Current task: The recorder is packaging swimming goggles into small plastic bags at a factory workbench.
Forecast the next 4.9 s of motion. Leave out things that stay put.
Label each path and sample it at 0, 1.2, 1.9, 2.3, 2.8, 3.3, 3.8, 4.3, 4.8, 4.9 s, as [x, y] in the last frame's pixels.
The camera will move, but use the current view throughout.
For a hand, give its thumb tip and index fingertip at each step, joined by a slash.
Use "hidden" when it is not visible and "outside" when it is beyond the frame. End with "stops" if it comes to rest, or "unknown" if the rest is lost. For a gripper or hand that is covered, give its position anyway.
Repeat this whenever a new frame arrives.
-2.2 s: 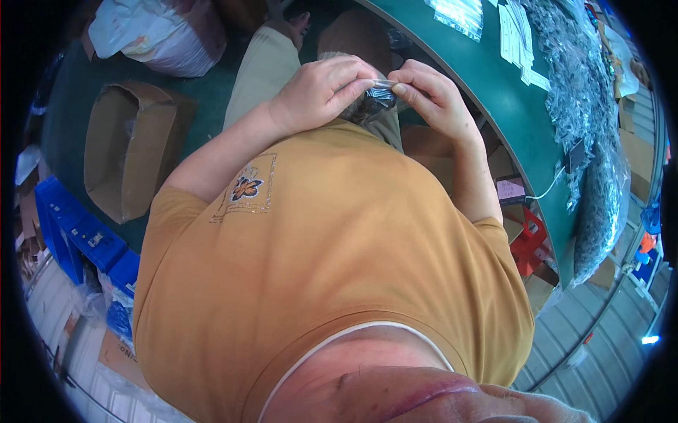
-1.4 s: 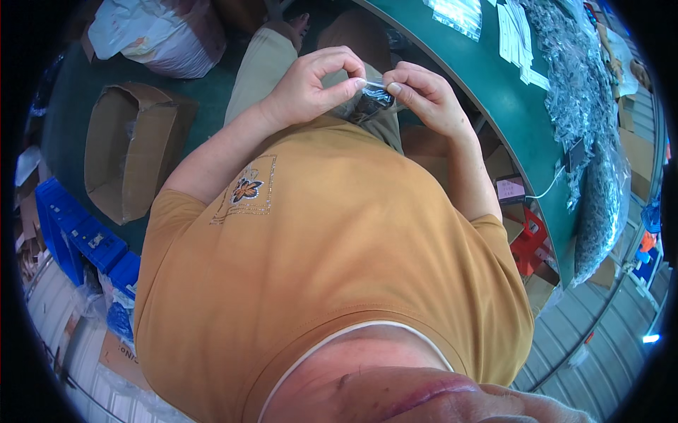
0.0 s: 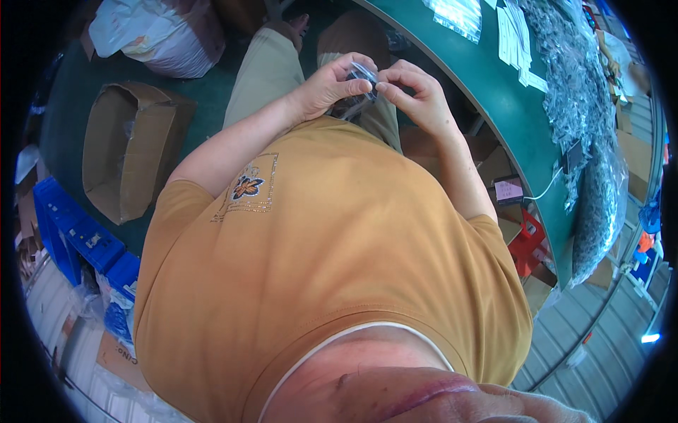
swimming goggles packed in a clear bag: [358, 87] [361, 85] [349, 79] [357, 55] [373, 95] [490, 167] hidden hidden hidden hidden
left hand: [366, 85]/[374, 68] [374, 92]/[380, 67] [356, 72]/[358, 51] [347, 70]/[348, 58] [354, 86]/[353, 81] [341, 63]/[336, 67] [363, 75]/[361, 75] [311, 63]/[313, 63] [304, 32]/[328, 29] [303, 36]/[357, 33]
right hand: [381, 88]/[380, 81] [374, 76]/[373, 73] [374, 79]/[376, 71] [375, 71]/[371, 64] [408, 100]/[402, 91] [527, 178]/[527, 170] [548, 218]/[554, 214] unknown

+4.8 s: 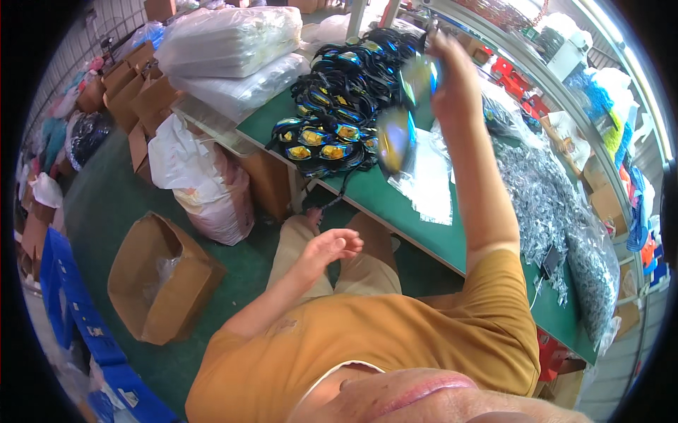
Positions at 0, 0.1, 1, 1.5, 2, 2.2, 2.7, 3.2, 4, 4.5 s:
black swimming goggles with mirrored lenses: [408, 111] [417, 196] [321, 257] [332, 262] [335, 260] [333, 265] [341, 264] [339, 271] [348, 264] [346, 261]
left hand: [343, 245]/[355, 239] [348, 254]/[375, 246] [318, 244]/[322, 247] [325, 247]/[338, 249] [338, 255]/[347, 256] [336, 260]/[345, 259] [343, 260]/[352, 259] [347, 263]/[354, 263] [350, 260]/[357, 261] [351, 258]/[358, 259]
right hand: [438, 43]/[431, 50] [412, 96]/[404, 106] [362, 239]/[336, 247] [411, 240]/[386, 237] [450, 208]/[449, 204] [483, 194]/[482, 190] [489, 204]/[486, 205] [499, 186]/[504, 180] [469, 148]/[474, 151] [473, 148]/[477, 148]

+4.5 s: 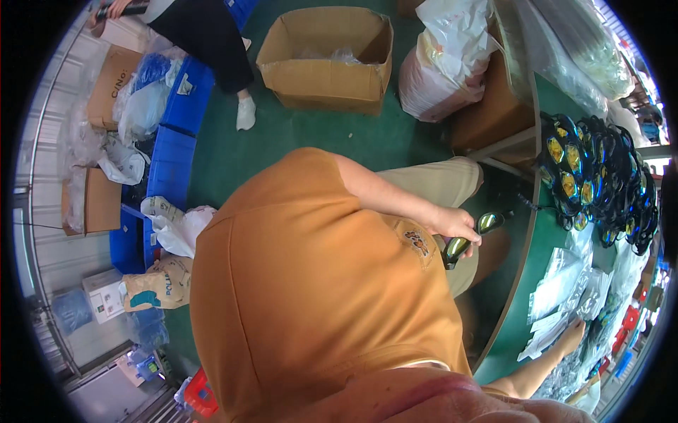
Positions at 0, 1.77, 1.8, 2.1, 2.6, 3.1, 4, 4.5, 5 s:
black swimming goggles with mirrored lenses: [472, 236] [468, 232] [470, 233] [485, 241] [490, 232] [488, 194] [473, 236] [471, 245] [470, 251]
clear protective lens film: hidden [584, 322] [586, 320] [482, 245] [490, 231] hidden hidden hidden hidden
white paper label strip: hidden hidden hidden hidden hidden hidden [543, 340] [522, 330] [516, 329]
left hand: [479, 240]/[477, 246] [476, 234]/[475, 243] [479, 235]/[477, 245] [497, 229]/[493, 246] [496, 235]/[500, 243] [487, 188]/[491, 191] [481, 236]/[478, 243] [479, 247]/[476, 252] [477, 252]/[472, 259]
right hand: [580, 316]/[578, 321] [586, 325]/[582, 327] [580, 325]/[575, 324] [491, 253]/[487, 251] [505, 256]/[498, 249] [485, 276]/[494, 266] [524, 324]/[530, 330] [502, 337]/[506, 339] [496, 342]/[501, 343]

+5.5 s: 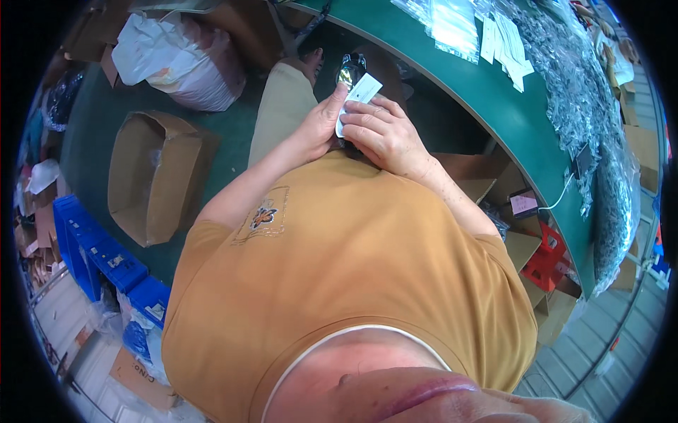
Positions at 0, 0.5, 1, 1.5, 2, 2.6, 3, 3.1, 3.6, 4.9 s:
black swimming goggles with mirrored lenses: [351, 90] [344, 101] [344, 102] [346, 101] [352, 100] [371, 101] [372, 112] [374, 113] [370, 101] [375, 107]
white paper label strip: [357, 102] [455, 69] hidden hidden hidden hidden hidden hidden hidden [370, 110]
small clear accessory packet: hidden hidden hidden [567, 106] [535, 98] [376, 120] [366, 126] [366, 138] [364, 123] [386, 125]
left hand: [340, 84]/[365, 94] [341, 87]/[361, 98] [342, 87]/[360, 98] [345, 89]/[363, 99] [351, 85]/[367, 95] [361, 82]/[380, 95] [359, 96]/[383, 100] [367, 116]/[383, 108] [365, 120]/[377, 108] [364, 95]/[384, 103]
right hand: [357, 136]/[352, 128] [489, 71]/[493, 67] [554, 105]/[559, 108] [575, 102]/[569, 98] [543, 97]/[540, 89] [395, 104]/[385, 87] [370, 107]/[364, 92] [370, 109]/[367, 92] [506, 62]/[513, 65] [382, 84]/[380, 76]

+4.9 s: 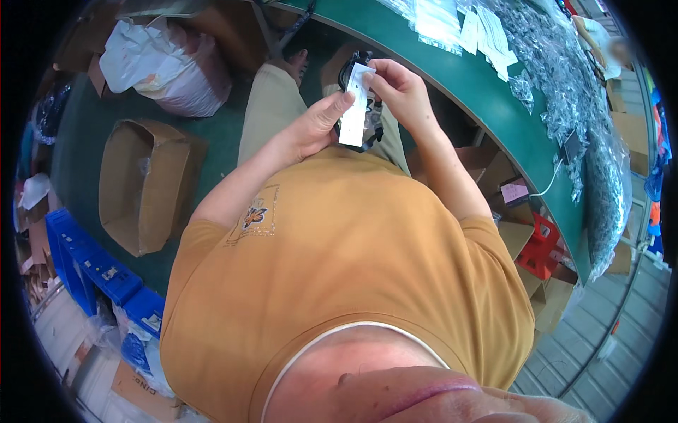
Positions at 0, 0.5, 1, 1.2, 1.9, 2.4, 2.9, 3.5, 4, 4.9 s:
black swimming goggles with mirrored lenses: [360, 102] [335, 87] [325, 88] [338, 88] [306, 132] [313, 142] [313, 139] [329, 97] [441, 87] [397, 92]
white paper label strip: [356, 105] [326, 79] [322, 82] [332, 89] [296, 138] [297, 136] [293, 135] [375, 90] [434, 66] [380, 73]
small clear accessory packet: [372, 118] [364, 109] [355, 99] [352, 95] hidden hidden hidden hidden hidden hidden
clear plastic zip bag: hidden hidden hidden hidden hidden hidden hidden hidden [440, 15] [317, 109]
left hand: [349, 90]/[369, 97] [335, 91]/[355, 75] [332, 95]/[338, 74] [339, 101]/[348, 84] [319, 123]/[341, 121] [313, 113]/[344, 123] [320, 112]/[339, 136] [339, 106]/[346, 82] [419, 60]/[431, 34] [314, 99]/[317, 101]
right hand: [367, 79]/[364, 71] [369, 71]/[356, 74] [377, 43]/[361, 26] [347, 31]/[350, 17] [340, 101]/[320, 89] [355, 109]/[335, 104] [338, 129]/[317, 108] [323, 134]/[321, 107] [417, 96]/[417, 88] [378, 108]/[373, 98]

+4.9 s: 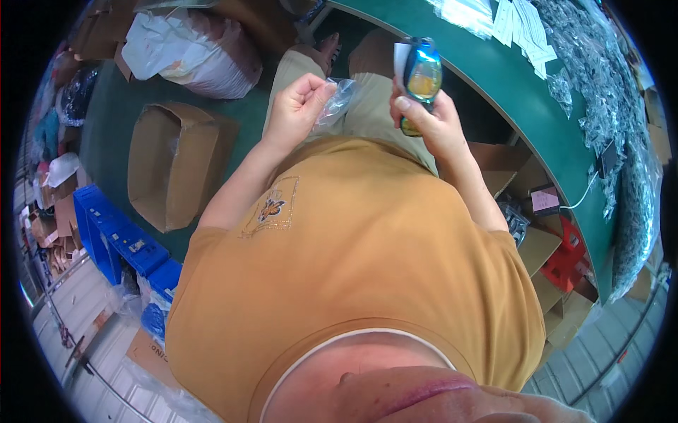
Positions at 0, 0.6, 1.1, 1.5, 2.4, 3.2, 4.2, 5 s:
black swimming goggles with mirrored lenses: [421, 85] [382, 78] [370, 79] [375, 83] [351, 106] [355, 89] [347, 95] [353, 88]
white paper label strip: [402, 63] [369, 51] [356, 58] [365, 62] hidden hidden hidden hidden
clear plastic zip bag: [335, 100] [352, 115] [336, 101] [345, 102] [339, 98] [335, 51] [334, 76] [342, 71]
left hand: [333, 90]/[336, 91] [349, 104]/[347, 101] [325, 81]/[326, 78] [334, 103]/[332, 101] [337, 102]/[334, 98] [340, 105]/[340, 98] [334, 75]/[356, 83] [340, 96]/[341, 91]
right hand: [399, 102]/[394, 90] [360, 101]/[365, 86] [357, 104]/[361, 81] [359, 106]/[365, 82] [358, 122]/[369, 108] [350, 104]/[346, 90] [356, 122]/[364, 84] [360, 109]/[359, 91]

